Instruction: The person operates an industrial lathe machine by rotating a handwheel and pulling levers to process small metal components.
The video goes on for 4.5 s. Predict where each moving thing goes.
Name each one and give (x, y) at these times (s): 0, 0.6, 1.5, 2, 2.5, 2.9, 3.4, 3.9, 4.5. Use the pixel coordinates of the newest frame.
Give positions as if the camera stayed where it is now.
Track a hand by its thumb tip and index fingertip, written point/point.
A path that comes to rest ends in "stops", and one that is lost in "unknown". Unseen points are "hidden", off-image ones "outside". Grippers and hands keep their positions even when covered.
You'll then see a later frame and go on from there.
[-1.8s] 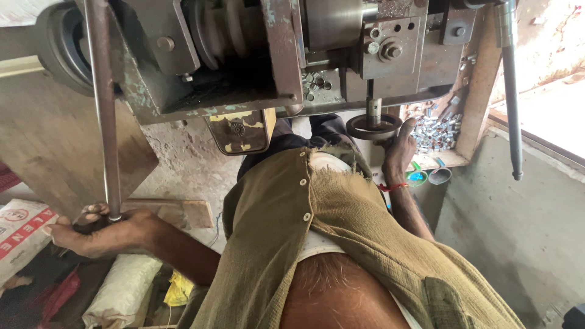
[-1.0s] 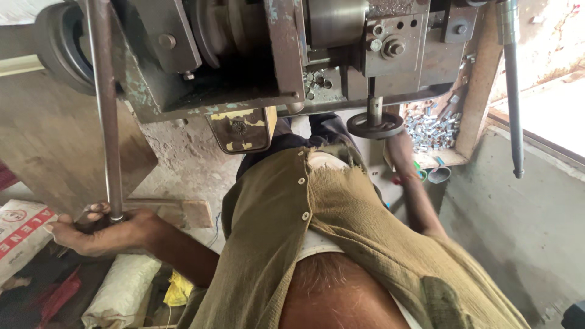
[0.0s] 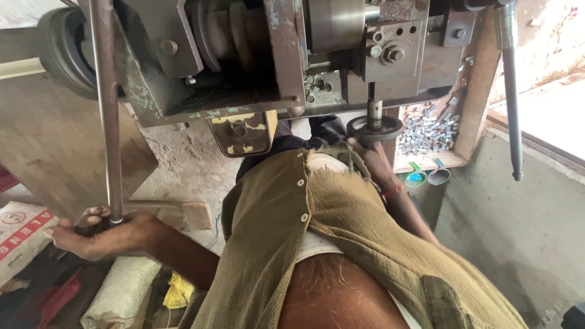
long steel lathe lever: (110, 114) (112, 116) (122, 117) (109, 114) stops
left hand: (57, 239)/(67, 219) (62, 239)/(70, 222) (113, 208)/(75, 232) (57, 236)/(72, 221) (63, 241)/(74, 220) (65, 238)/(74, 219) (85, 228)/(61, 224) (58, 233)/(66, 221) (60, 237)/(68, 220)
right hand: (356, 143)/(351, 135) (423, 122)/(391, 122) (377, 132)/(371, 127) (362, 134)/(356, 125) (422, 125)/(390, 126) (386, 133)/(368, 144) (357, 142)/(352, 134) (385, 146)/(374, 149) (418, 127)/(388, 127)

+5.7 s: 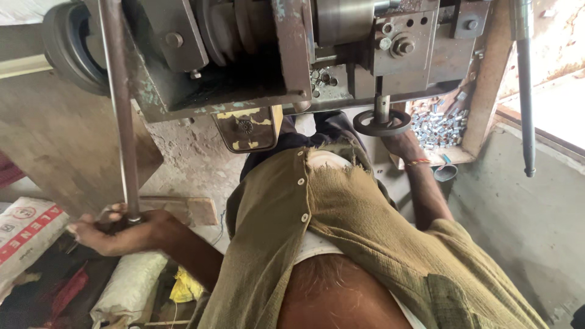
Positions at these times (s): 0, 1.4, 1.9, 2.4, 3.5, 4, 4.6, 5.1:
long steel lathe lever: (123, 114) (115, 116) (114, 118) (115, 116) (114, 115) (111, 111) (114, 105) (114, 101)
left hand: (110, 205)/(76, 226) (71, 239)/(72, 216) (98, 224)/(67, 232) (105, 220)/(62, 227) (79, 237)/(66, 220) (102, 215)/(69, 226) (58, 234)/(72, 209) (56, 227)/(72, 209)
right hand: (376, 127)/(366, 122) (372, 127)/(362, 135) (352, 130)/(349, 128) (394, 133)/(386, 126) (381, 127)/(370, 131) (361, 129)/(358, 122) (385, 123)/(383, 115) (425, 111)/(393, 111)

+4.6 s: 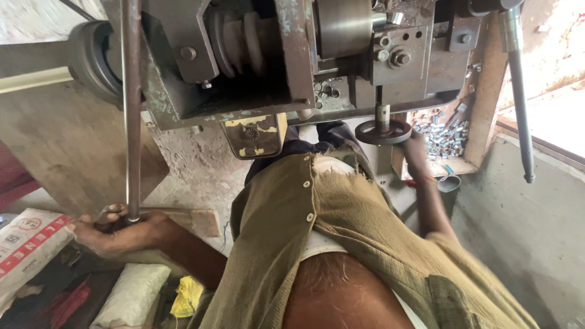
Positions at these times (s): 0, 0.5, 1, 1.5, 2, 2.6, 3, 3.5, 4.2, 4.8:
left hand: (75, 237)/(89, 214) (73, 231)/(88, 214) (76, 233)/(88, 215) (89, 232)/(88, 224) (70, 235)/(83, 221) (70, 234)/(86, 219) (74, 235)/(83, 219) (75, 235)/(83, 218) (87, 230)/(76, 222) (69, 233)/(83, 219)
right hand: (388, 135)/(386, 128) (426, 123)/(396, 123) (378, 132)/(369, 139) (366, 135)/(359, 140) (384, 143)/(373, 143) (421, 124)/(392, 125) (413, 125)/(389, 136) (388, 142)/(380, 145) (387, 137)/(381, 128) (421, 125)/(392, 127)

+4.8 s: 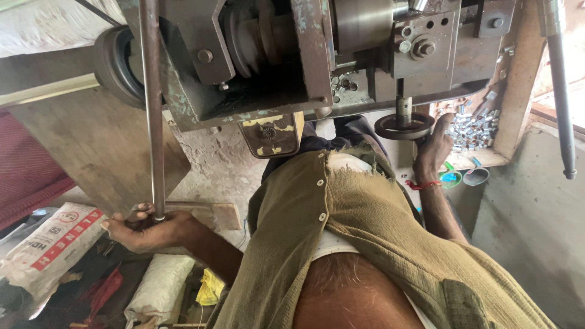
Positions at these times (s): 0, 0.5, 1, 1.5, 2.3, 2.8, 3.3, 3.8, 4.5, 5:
left hand: (107, 228)/(120, 215) (123, 228)/(106, 224) (127, 225)/(121, 225) (109, 229)/(121, 217) (109, 230)/(119, 214) (115, 231)/(113, 214) (124, 231)/(121, 222) (108, 230)/(111, 213) (106, 228)/(117, 209) (110, 229)/(114, 209)
right hand: (452, 118)/(419, 121) (391, 131)/(386, 134) (384, 134)/(379, 130) (408, 138)/(402, 133) (453, 116)/(418, 119) (385, 129)/(387, 131) (400, 128)/(391, 124) (401, 129)/(394, 124) (454, 116)/(418, 127) (382, 130)/(382, 125)

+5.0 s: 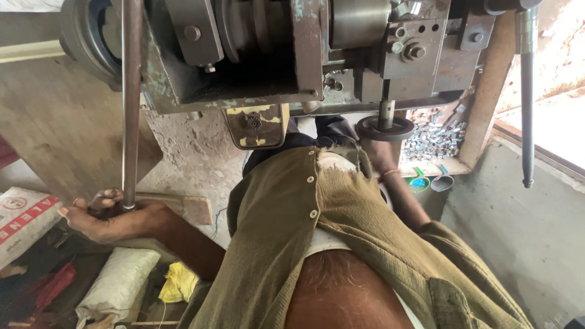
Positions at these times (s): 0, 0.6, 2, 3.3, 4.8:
left hand: (71, 223)/(76, 200) (73, 224)/(86, 208) (104, 207)/(71, 212) (99, 212)/(66, 215) (104, 218)/(78, 214)
right hand: (364, 131)/(363, 127) (375, 130)/(371, 127) (380, 131)/(378, 136) (378, 135)/(370, 136) (377, 132)/(372, 127)

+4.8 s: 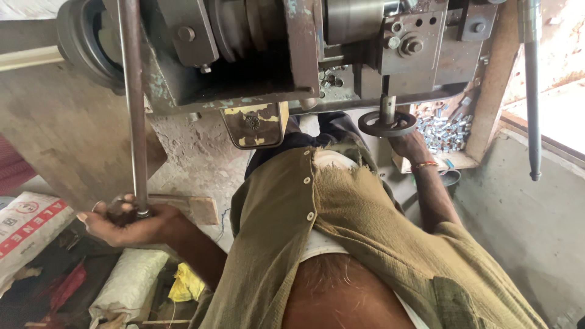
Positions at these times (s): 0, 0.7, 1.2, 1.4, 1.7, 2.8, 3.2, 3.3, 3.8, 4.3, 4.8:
long steel lathe lever: (136, 110) (128, 108) (128, 108) (129, 107) (128, 108) (124, 105) (127, 107) (127, 107) (127, 109) (134, 109) (125, 106)
left hand: (107, 217)/(80, 214) (95, 221)/(70, 210) (82, 230)/(71, 208) (100, 217)/(70, 218) (119, 199)/(78, 221) (75, 229)/(80, 205) (76, 229)/(85, 205) (81, 232)/(84, 205) (104, 223)/(71, 218) (97, 224)/(74, 220) (106, 215)/(68, 218)
right hand: (380, 125)/(374, 120) (394, 130)/(383, 132) (437, 115)/(402, 124) (394, 127)/(382, 132) (400, 130)/(393, 130) (391, 129)/(378, 137) (435, 118)/(401, 117) (437, 117)/(401, 117) (382, 127)/(378, 127) (380, 128)/(375, 122) (374, 130)/(369, 126)

